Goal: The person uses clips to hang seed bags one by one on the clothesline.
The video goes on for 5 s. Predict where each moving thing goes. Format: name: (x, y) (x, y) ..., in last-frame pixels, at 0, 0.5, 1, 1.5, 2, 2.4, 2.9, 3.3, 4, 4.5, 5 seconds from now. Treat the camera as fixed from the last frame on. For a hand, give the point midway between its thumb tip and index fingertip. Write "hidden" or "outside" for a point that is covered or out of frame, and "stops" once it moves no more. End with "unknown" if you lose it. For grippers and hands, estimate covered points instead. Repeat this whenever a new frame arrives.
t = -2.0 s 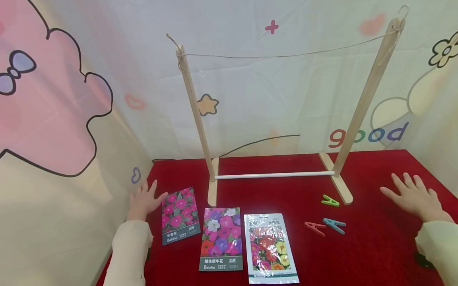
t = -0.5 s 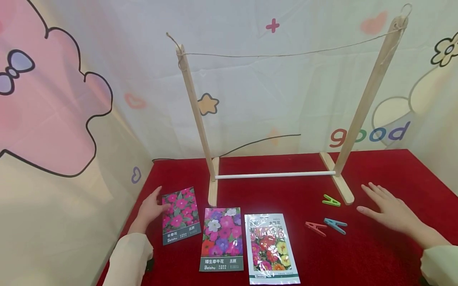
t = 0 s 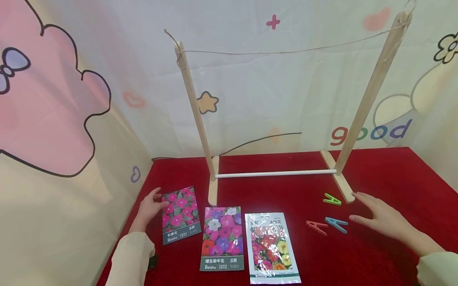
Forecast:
pink periwinkle seed packet: (180, 215) (180, 215) (180, 215) (181, 216) (181, 215) (180, 214) (177, 209) (177, 206) (182, 198) (183, 194) (186, 189)
blue clothespin: (336, 224) (336, 224) (336, 224) (336, 224) (335, 222) (335, 220) (334, 215) (333, 210) (332, 198) (333, 189) (331, 178)
left hand: (171, 191) (171, 192) (173, 194) (172, 194) (170, 193) (169, 192) (167, 185) (168, 180) (172, 171) (174, 167) (175, 161)
right hand: (345, 202) (336, 211) (334, 220) (337, 225) (337, 220) (335, 215) (332, 209) (333, 203) (331, 192) (330, 183) (329, 173)

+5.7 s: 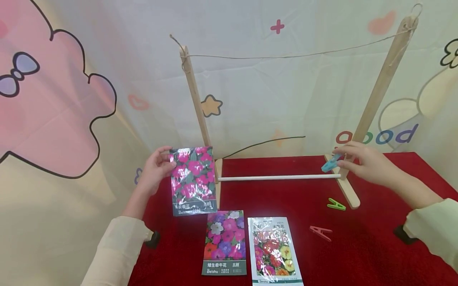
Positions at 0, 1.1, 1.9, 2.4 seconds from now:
pink periwinkle seed packet: (193, 181) (198, 162) (200, 148) (205, 141)
blue clothespin: (331, 164) (326, 135) (320, 122) (314, 108)
left hand: (181, 154) (184, 134) (184, 120) (187, 112)
right hand: (330, 159) (325, 130) (319, 119) (312, 104)

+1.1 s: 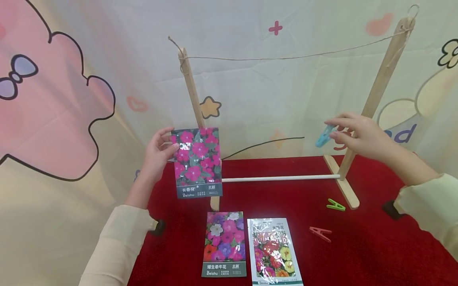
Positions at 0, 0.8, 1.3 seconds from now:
pink periwinkle seed packet: (198, 163) (199, 150) (204, 142)
blue clothespin: (325, 136) (318, 123) (312, 109)
left hand: (182, 135) (182, 122) (186, 114)
right hand: (323, 131) (317, 120) (311, 105)

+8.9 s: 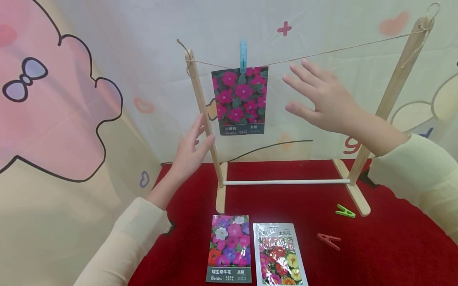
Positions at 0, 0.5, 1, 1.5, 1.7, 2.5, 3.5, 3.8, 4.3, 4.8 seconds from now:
left hand: (213, 126) (211, 140) (212, 152) (213, 161) (213, 165) (216, 178) (222, 192) (223, 198) (224, 204) (223, 208)
right hand: (284, 96) (289, 116) (290, 133) (293, 147) unknown

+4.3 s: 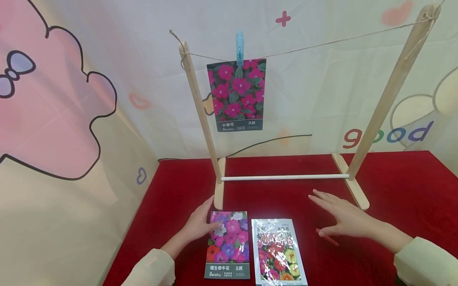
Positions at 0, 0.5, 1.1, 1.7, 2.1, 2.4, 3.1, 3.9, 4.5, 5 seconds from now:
multicolored petunia seed packet: (228, 244) (228, 244) (228, 244) (227, 243) (227, 243) (227, 241) (227, 239) (226, 236) (230, 227) (234, 222)
red clothespin: (327, 237) (327, 237) (327, 237) (327, 237) (327, 234) (327, 233) (326, 229) (326, 225) (325, 218) (326, 214)
left hand: (222, 204) (221, 208) (221, 209) (221, 208) (220, 208) (219, 209) (220, 205) (220, 201) (222, 191) (225, 186)
right hand: (309, 210) (315, 218) (320, 227) (328, 235) (329, 235) (328, 233) (327, 224) (322, 217) (322, 210) (324, 207)

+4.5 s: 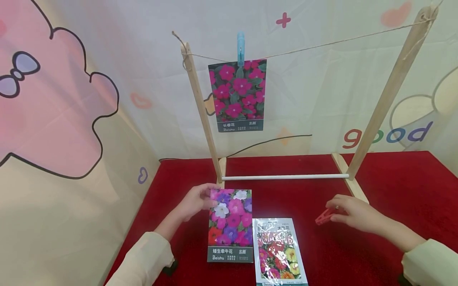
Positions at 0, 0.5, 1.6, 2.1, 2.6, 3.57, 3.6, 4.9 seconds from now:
multicolored petunia seed packet: (230, 226) (234, 220) (249, 208) (253, 201) (256, 193) (269, 182) (269, 181) (280, 157)
red clothespin: (325, 216) (325, 212) (326, 197) (328, 189) (330, 181) (331, 168) (331, 168) (339, 145)
left hand: (223, 191) (226, 186) (239, 175) (243, 170) (246, 162) (255, 151) (256, 150) (263, 128)
right hand: (322, 210) (324, 206) (323, 191) (326, 183) (328, 175) (329, 163) (329, 163) (336, 142)

